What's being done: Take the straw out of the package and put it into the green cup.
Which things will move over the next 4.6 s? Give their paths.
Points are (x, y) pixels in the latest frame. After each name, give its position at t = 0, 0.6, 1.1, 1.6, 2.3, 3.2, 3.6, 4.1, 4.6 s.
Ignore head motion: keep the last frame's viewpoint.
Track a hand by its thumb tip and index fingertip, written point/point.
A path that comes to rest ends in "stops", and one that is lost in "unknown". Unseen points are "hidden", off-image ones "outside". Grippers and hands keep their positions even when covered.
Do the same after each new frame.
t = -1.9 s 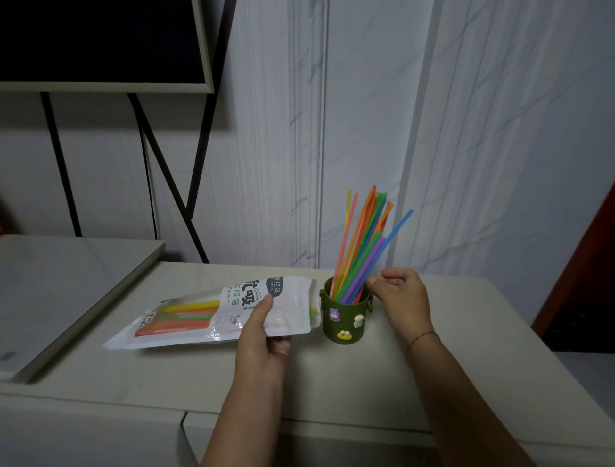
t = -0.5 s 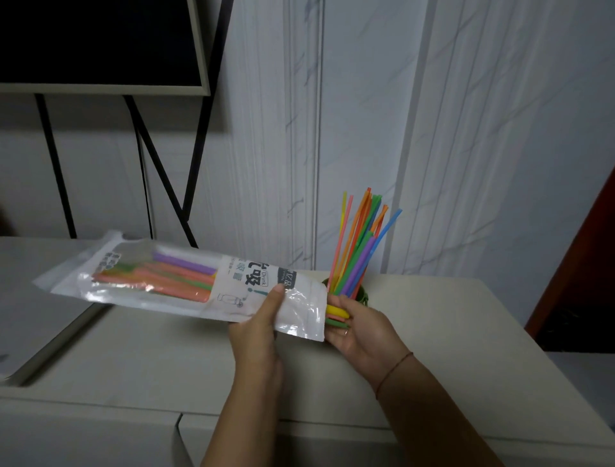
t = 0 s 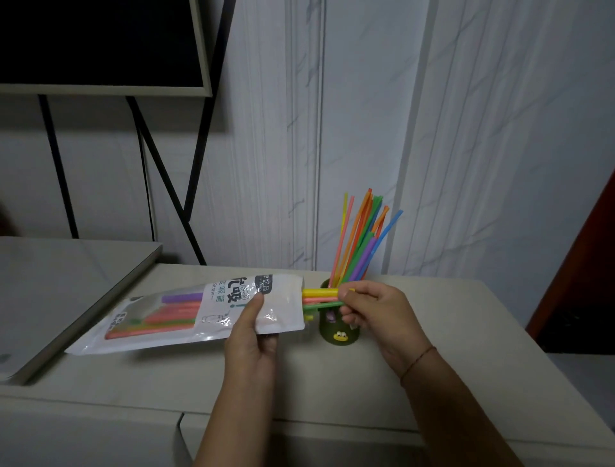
white plastic straw package: (197, 315) (213, 306) (198, 315) (217, 312) (201, 318) (207, 316) (212, 315) (215, 315) (209, 313)
bunch of yellow and orange straws: (281, 295) (290, 295) (332, 292) (357, 286) (404, 277) (427, 269) (396, 262) (378, 264) (386, 264)
left hand: (268, 294)/(252, 287) (283, 297)/(266, 289) (264, 294)/(250, 289) (281, 298)/(266, 291) (267, 300)/(251, 295) (272, 299)/(257, 296) (276, 300)/(261, 295) (279, 299)/(263, 295) (277, 295)/(258, 292)
right hand: (341, 292)/(337, 290) (340, 283)/(333, 283) (378, 284)/(372, 280) (343, 282)/(336, 278) (389, 268)/(382, 272) (405, 265)/(399, 268) (364, 280)/(362, 286) (368, 275)/(369, 291) (370, 283)/(370, 306)

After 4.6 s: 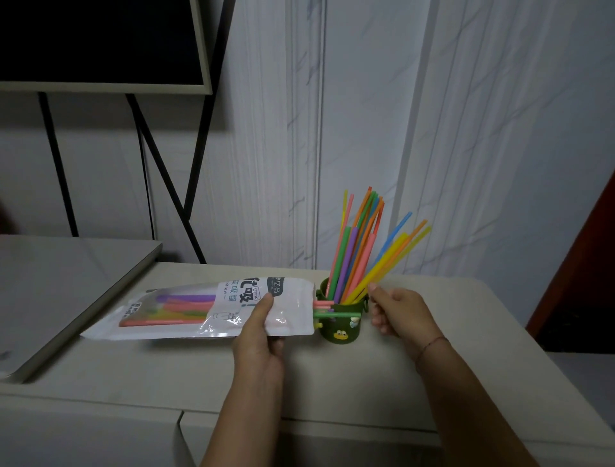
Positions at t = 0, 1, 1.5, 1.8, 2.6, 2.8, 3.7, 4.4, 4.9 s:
white plastic straw package: (209, 311) (210, 313) (201, 315) (208, 315) (209, 316) (214, 312) (204, 317) (188, 322) (178, 324)
bunch of pink and green straws: (279, 310) (299, 300) (324, 297) (337, 297) (360, 293) (369, 291) (375, 286) (392, 280) (438, 273)
left hand: (277, 294)/(258, 290) (279, 297)/(263, 290) (267, 294)/(253, 292) (273, 299)/(259, 297) (272, 301)/(257, 298) (277, 298)/(263, 293) (267, 299)/(254, 297) (251, 300)/(240, 298) (244, 300)/(230, 303)
right hand: (370, 282)/(370, 305) (351, 284)/(344, 284) (373, 283)/(368, 283) (363, 274)/(356, 273) (380, 269)/(377, 275) (372, 274)/(370, 277) (366, 274)/(363, 278) (384, 267)/(381, 272) (424, 261)/(423, 269)

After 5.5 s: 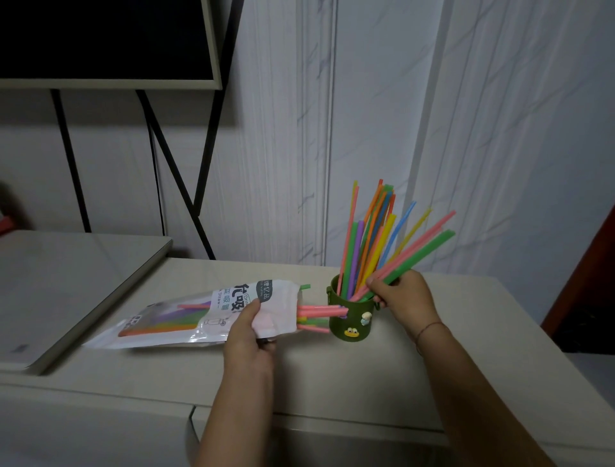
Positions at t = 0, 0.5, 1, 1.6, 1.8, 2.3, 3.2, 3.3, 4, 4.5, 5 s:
bunch of pink straws: (274, 314) (278, 314) (281, 314) (281, 313) (289, 312) (327, 295) (420, 279) (427, 278) (417, 269) (376, 274) (389, 272)
right hand: (370, 276)/(371, 284) (388, 263)/(388, 269) (370, 278)/(375, 275) (353, 291)/(347, 310) (327, 301)/(324, 301) (359, 283)/(355, 281) (433, 266)/(428, 267) (440, 265)/(435, 265) (421, 256)/(418, 259) (357, 278)/(365, 274) (373, 278)/(387, 285)

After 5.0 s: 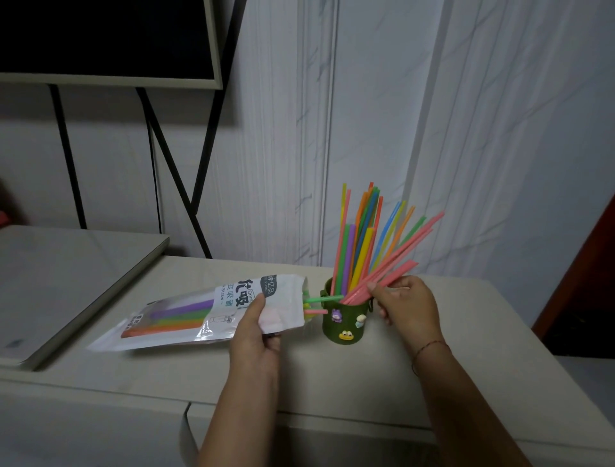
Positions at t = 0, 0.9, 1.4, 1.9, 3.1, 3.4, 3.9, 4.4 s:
bunch of pink straws: (384, 272) (385, 257) stops
bunch of green, yellow and pink straws: (269, 307) (275, 307) (310, 299) (319, 301) (372, 286) (390, 286) (436, 278) (401, 258)
bunch of purple, green and orange straws: hidden hidden hidden hidden (215, 300) (228, 298) (209, 303) (220, 302)
right hand: (369, 279)/(382, 285) (356, 289)/(355, 309) (351, 288)/(348, 286) (343, 286)/(337, 287) (368, 273)/(367, 273) (330, 287)/(326, 284) (395, 270)/(394, 274) (354, 285)/(354, 282)

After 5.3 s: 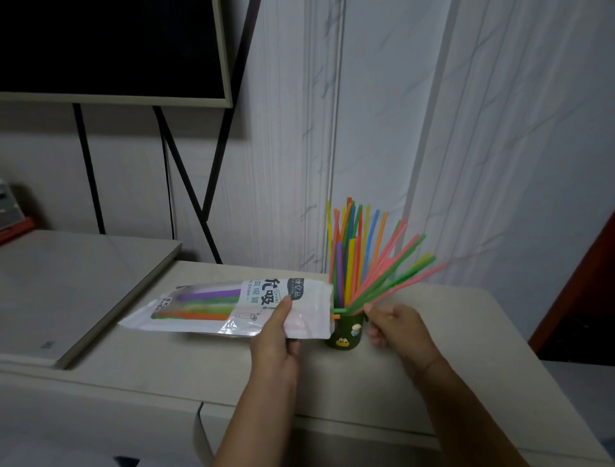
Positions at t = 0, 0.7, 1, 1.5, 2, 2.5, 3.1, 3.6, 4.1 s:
white plastic straw package: (233, 308) (235, 287) (222, 297) (219, 319) (230, 322) (226, 323) (200, 327) (210, 325) (217, 324)
bunch of purple, green and orange straws: (245, 299) (248, 283) (289, 315) (306, 321) (341, 317) (382, 313) (428, 298) (410, 275) (383, 285)
bunch of pink straws: hidden hidden hidden hidden hidden hidden (251, 337) (259, 336) (267, 336)
left hand: (294, 297)/(276, 293) (316, 312)/(296, 298) (300, 308)/(279, 294) (288, 311)/(272, 300) (295, 313)/(277, 304) (291, 318)/(273, 309) (265, 318)/(250, 310) (273, 317)/(258, 309) (279, 318)/(263, 311)
right hand: (364, 303)/(364, 319) (347, 316)/(326, 310) (340, 327)/(330, 319) (357, 316)/(350, 314) (355, 311)/(346, 303) (357, 304)/(355, 302) (402, 287)/(401, 288) (382, 275)/(381, 286) (359, 291)/(364, 288)

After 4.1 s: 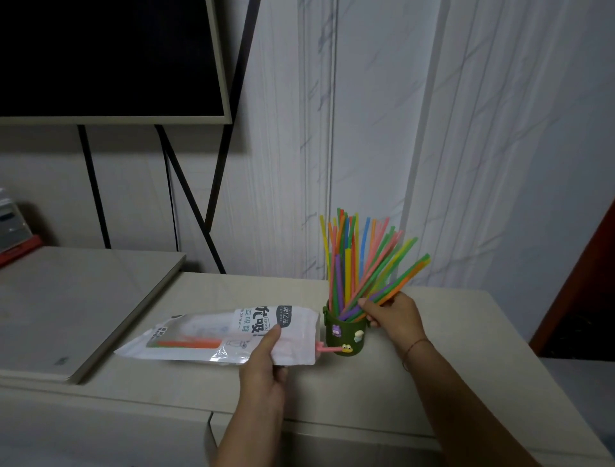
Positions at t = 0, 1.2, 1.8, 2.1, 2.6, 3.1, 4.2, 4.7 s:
white plastic straw package: (224, 336) (226, 318) (221, 323) (216, 336) (226, 333) (225, 337) (218, 341) (222, 340)
bunch of pink straws: (273, 346) (278, 334) (274, 333) (309, 338) (325, 338) (363, 325) (395, 284) (387, 298)
left hand: (284, 328)/(268, 321) (296, 320)/(281, 311) (290, 319)/(275, 309) (281, 327)/(263, 317) (290, 325)/(276, 312) (288, 327)/(272, 316) (279, 328)/(261, 321) (281, 327)/(264, 320)
right hand: (360, 298)/(365, 296) (341, 331)/(325, 343) (338, 339)/(331, 336) (366, 320)/(361, 322) (345, 319)/(332, 327) (345, 320)/(340, 318) (378, 288)/(374, 291) (360, 311)/(366, 309)

